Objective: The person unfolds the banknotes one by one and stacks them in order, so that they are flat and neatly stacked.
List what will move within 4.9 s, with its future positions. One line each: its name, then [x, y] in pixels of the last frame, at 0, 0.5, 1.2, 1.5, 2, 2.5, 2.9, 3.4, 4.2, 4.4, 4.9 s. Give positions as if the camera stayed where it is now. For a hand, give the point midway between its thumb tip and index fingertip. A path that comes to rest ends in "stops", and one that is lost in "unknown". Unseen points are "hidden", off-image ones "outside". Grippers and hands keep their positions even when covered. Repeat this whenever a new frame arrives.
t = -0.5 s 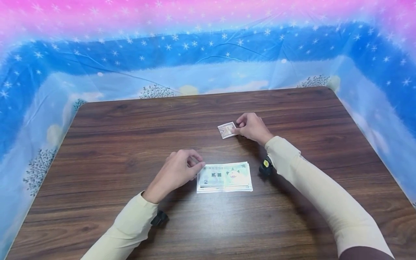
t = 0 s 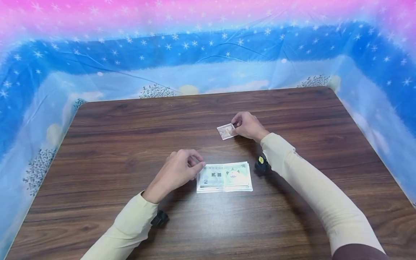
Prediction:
left hand: [201, 162] [201, 162] [201, 162] [201, 162] [201, 162] [201, 162] [202, 158] [209, 143] [211, 138] [212, 137] [212, 134]
right hand: [227, 127] [226, 131] [225, 131] [225, 132] [225, 132] [225, 133] stops

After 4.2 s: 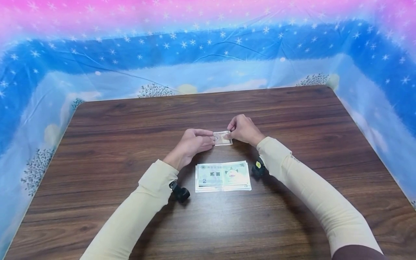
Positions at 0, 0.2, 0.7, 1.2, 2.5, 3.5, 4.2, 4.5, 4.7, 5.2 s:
small brown banknote: [223, 138] [223, 139] [223, 138] [224, 140] [221, 141] [221, 142] [222, 153] [222, 158] [222, 163] [222, 173]
left hand: [210, 137] [210, 136] [211, 134] [213, 136] [212, 145] [218, 147] [205, 150] [204, 155] [205, 160] [206, 168]
right hand: [222, 134] [222, 134] [222, 135] [222, 135] [221, 138] [217, 144] [231, 148] [232, 153] [232, 158] [234, 168]

